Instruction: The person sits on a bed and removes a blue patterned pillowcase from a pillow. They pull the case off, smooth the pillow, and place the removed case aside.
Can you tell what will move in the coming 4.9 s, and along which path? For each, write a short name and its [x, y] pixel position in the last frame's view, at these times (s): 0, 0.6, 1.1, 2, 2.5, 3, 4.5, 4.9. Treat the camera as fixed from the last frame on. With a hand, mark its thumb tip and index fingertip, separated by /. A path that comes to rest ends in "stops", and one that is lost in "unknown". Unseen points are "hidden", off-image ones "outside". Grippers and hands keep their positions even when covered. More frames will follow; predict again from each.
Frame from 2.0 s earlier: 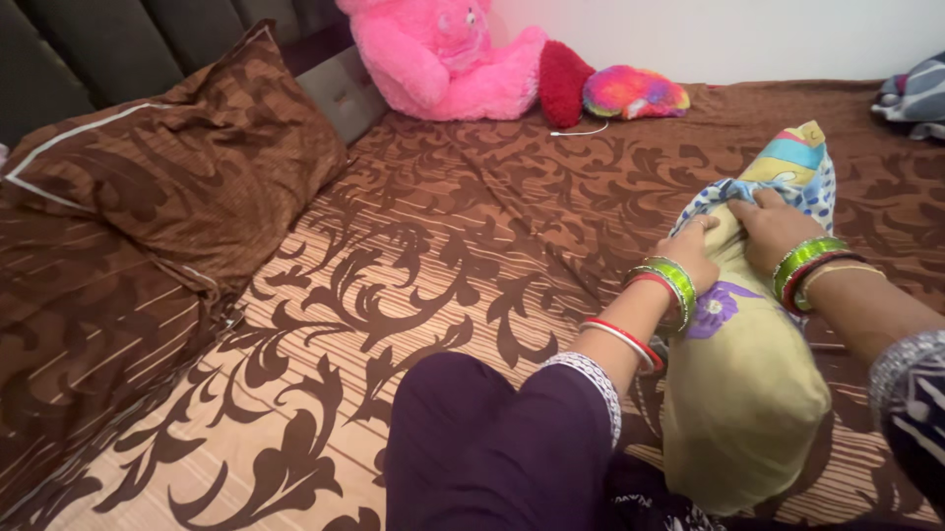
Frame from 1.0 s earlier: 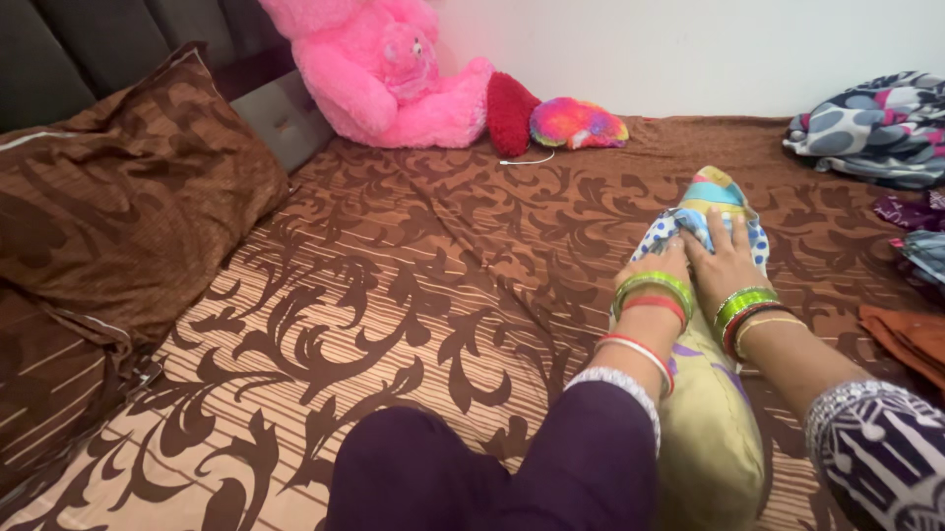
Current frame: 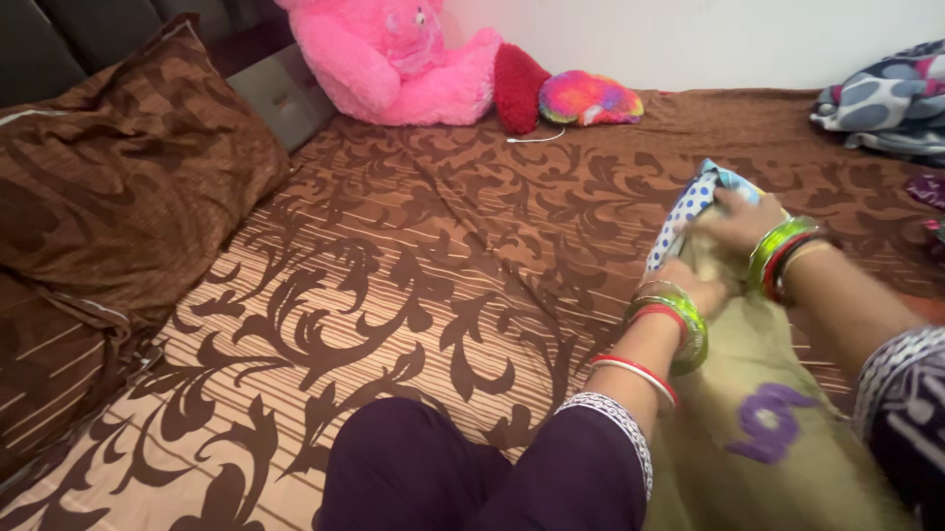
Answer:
blue patterned pillowcase: [703, 192] [727, 196] [690, 229] [650, 252] [622, 245] [606, 242] [609, 238] [615, 243]
pale yellow pillow: [746, 383] [750, 403] [708, 402] [657, 376] [634, 358] [621, 357] [628, 341] [642, 346]
left hand: [725, 289]/[665, 262] [678, 285]/[633, 224] [701, 274]/[709, 230] [602, 296]/[604, 270] [586, 286]/[579, 269] [574, 286]/[542, 282] [585, 268]/[569, 257] [588, 275]/[586, 274]
right hand: [692, 236]/[716, 193] [750, 253]/[760, 187] [757, 279]/[796, 226] [616, 281]/[626, 266] [610, 265]/[615, 256] [598, 271]/[587, 259] [593, 270]/[577, 246] [599, 268]/[592, 251]

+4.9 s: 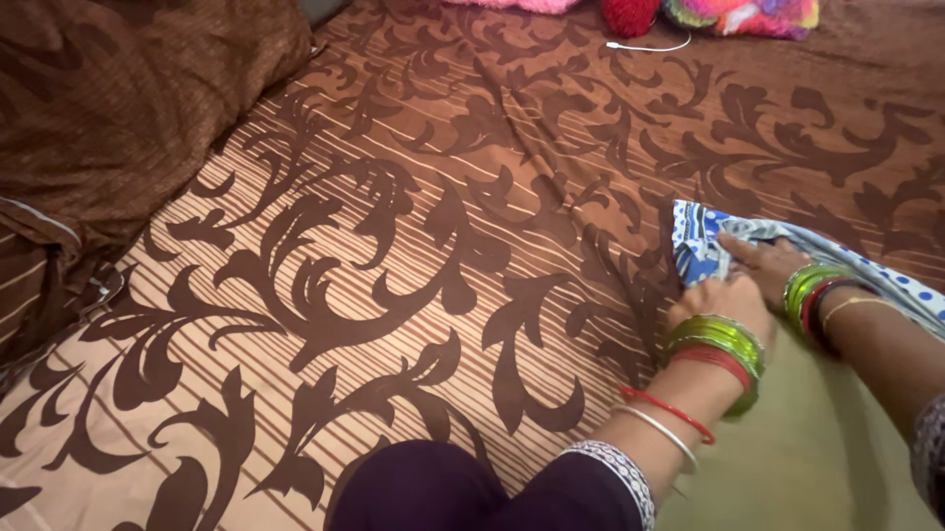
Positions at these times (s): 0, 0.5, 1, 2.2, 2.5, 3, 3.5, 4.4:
blue patterned pillowcase: [790, 245] [809, 242] [818, 257] outside outside outside outside outside
pale yellow pillow: [797, 428] [815, 429] [790, 432] outside outside outside outside outside
left hand: [749, 308]/[738, 299] [763, 309]/[735, 289] [721, 305]/[698, 291] [847, 256]/[848, 237] [866, 289]/[899, 258] [944, 324]/[931, 278] outside outside
right hand: [729, 267]/[721, 235] [742, 263]/[774, 206] [703, 318]/[759, 273] [874, 375]/[880, 342] [903, 366]/[900, 342] outside outside outside

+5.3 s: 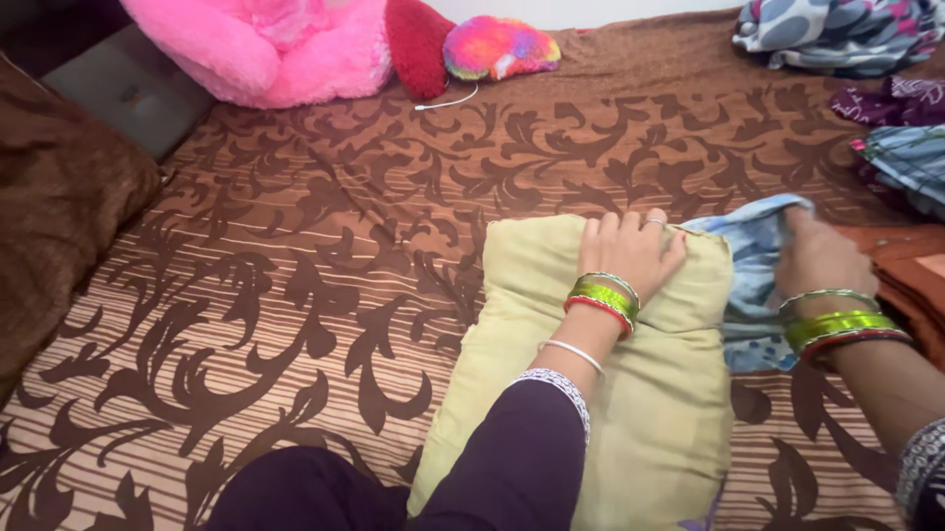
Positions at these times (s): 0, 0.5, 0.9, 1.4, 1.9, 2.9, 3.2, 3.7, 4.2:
blue patterned pillowcase: [756, 273] [859, 253] [809, 221] [634, 215] [342, 171] [79, 424] [104, 456] stops
pale yellow pillow: [598, 381] [588, 451] [538, 481] [538, 481] [538, 481] [538, 481] [538, 481] [538, 481] [521, 480]
left hand: [682, 238]/[657, 218] [676, 294]/[661, 256] [791, 292]/[792, 205] [591, 207]/[592, 143] [182, 165]/[246, 155] outside outside [270, 285]/[223, 259] [508, 331]/[480, 279]
right hand: [786, 255]/[787, 217] outside outside [641, 170]/[553, 58] [163, 237]/[109, 127] [37, 349]/[44, 327] [69, 379]/[72, 334] [291, 299]/[293, 262] [525, 331]/[528, 284]

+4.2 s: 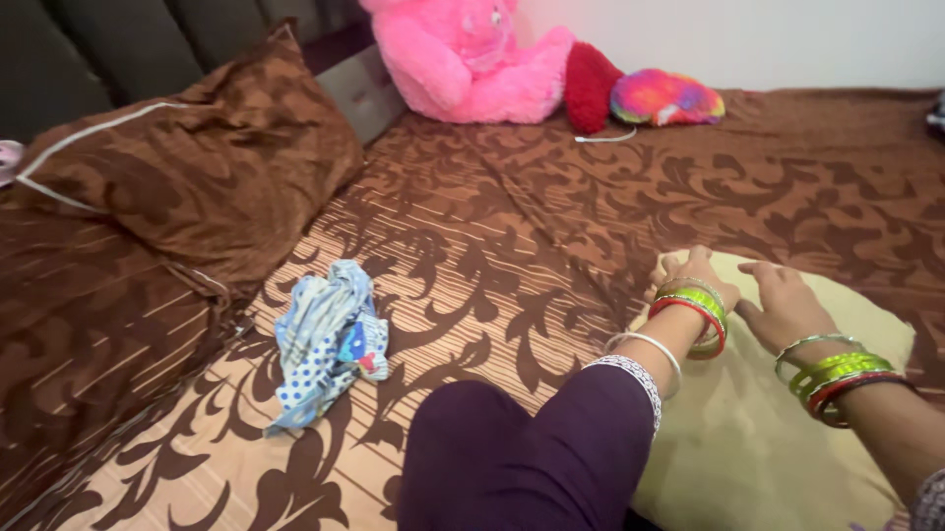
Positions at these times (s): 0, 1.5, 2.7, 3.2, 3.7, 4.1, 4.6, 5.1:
pale yellow pillow: [760, 398] [778, 425] [756, 430] [756, 417] stops
left hand: [734, 295]/[704, 252] [728, 285]/[701, 248] [739, 355]/[728, 326] [725, 268]/[704, 231] [713, 350]/[691, 324] [765, 325]/[746, 281] [834, 336]/[818, 297] [865, 401]/[850, 366]
right hand: [736, 306]/[745, 266] [764, 316]/[776, 319] [742, 359]/[750, 326] [743, 313]/[749, 284] [725, 373]/[736, 333] [756, 366]/[765, 330] [827, 352]/[849, 293] [840, 412]/[856, 376]

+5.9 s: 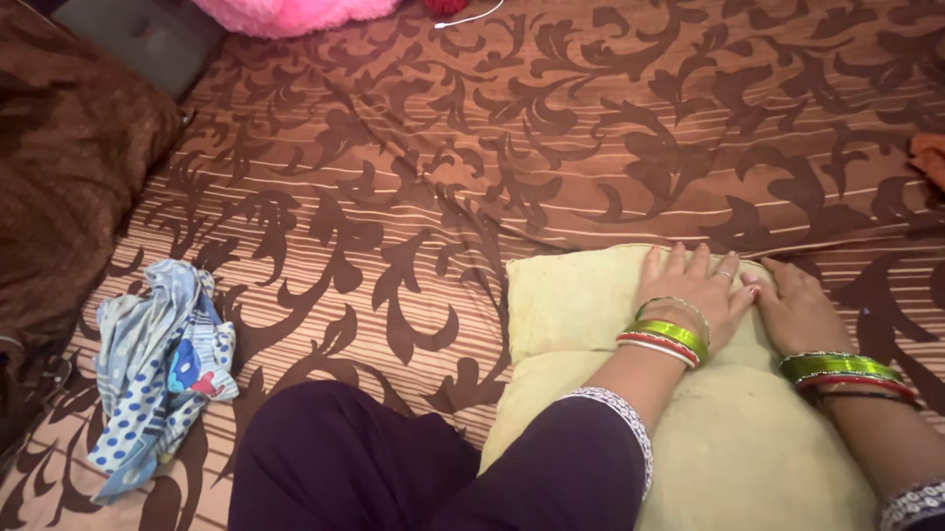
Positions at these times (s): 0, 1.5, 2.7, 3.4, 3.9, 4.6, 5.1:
pale yellow pillow: [672, 406] [639, 374] [642, 259] stops
left hand: [752, 292]/[730, 252] [563, 264]/[544, 258] [554, 175]/[541, 141] [577, 168]/[560, 132] [635, 163]/[622, 129] [684, 212]/[658, 178] [649, 138]/[619, 78]
right hand: [758, 283]/[769, 260] [604, 285]/[617, 247] [558, 183]/[565, 153] [595, 187]/[608, 143] [638, 188]/[657, 140] [685, 243]/[703, 207] [673, 175]/[743, 151]

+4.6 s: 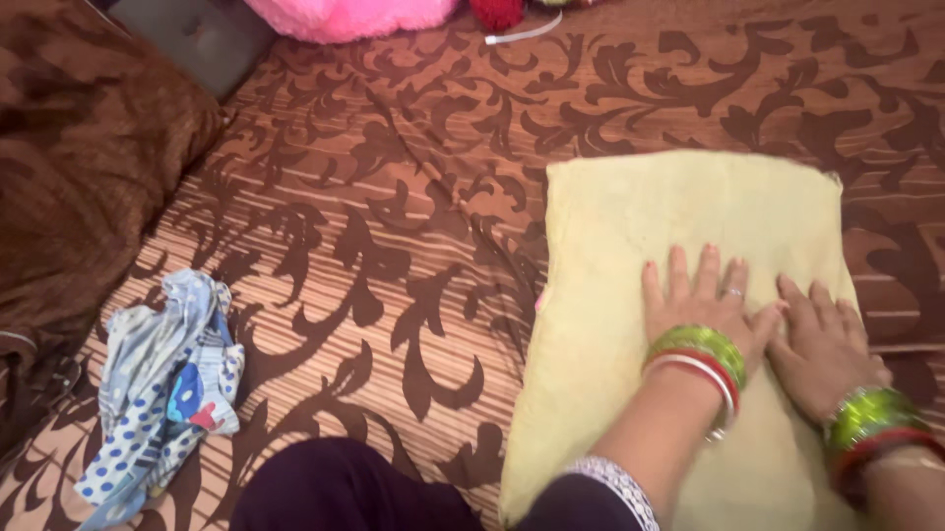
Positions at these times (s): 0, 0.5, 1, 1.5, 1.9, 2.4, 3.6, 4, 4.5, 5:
left hand: [776, 306]/[740, 253] [750, 219]/[717, 137] [639, 278]/[621, 224] [593, 305]/[578, 261] [612, 284]/[589, 216] [602, 377]/[587, 325] [572, 450]/[507, 398] [581, 492]/[555, 424] [746, 488]/[757, 407] [747, 520]/[750, 441]
right hand: [762, 328]/[788, 284] [773, 265]/[874, 239] [652, 299]/[693, 249] [623, 328]/[622, 278] [621, 302]/[637, 234] [615, 392]/[623, 337] [647, 481]/[742, 412] [608, 524]/[611, 454] [795, 480]/outside [746, 485]/[815, 428]

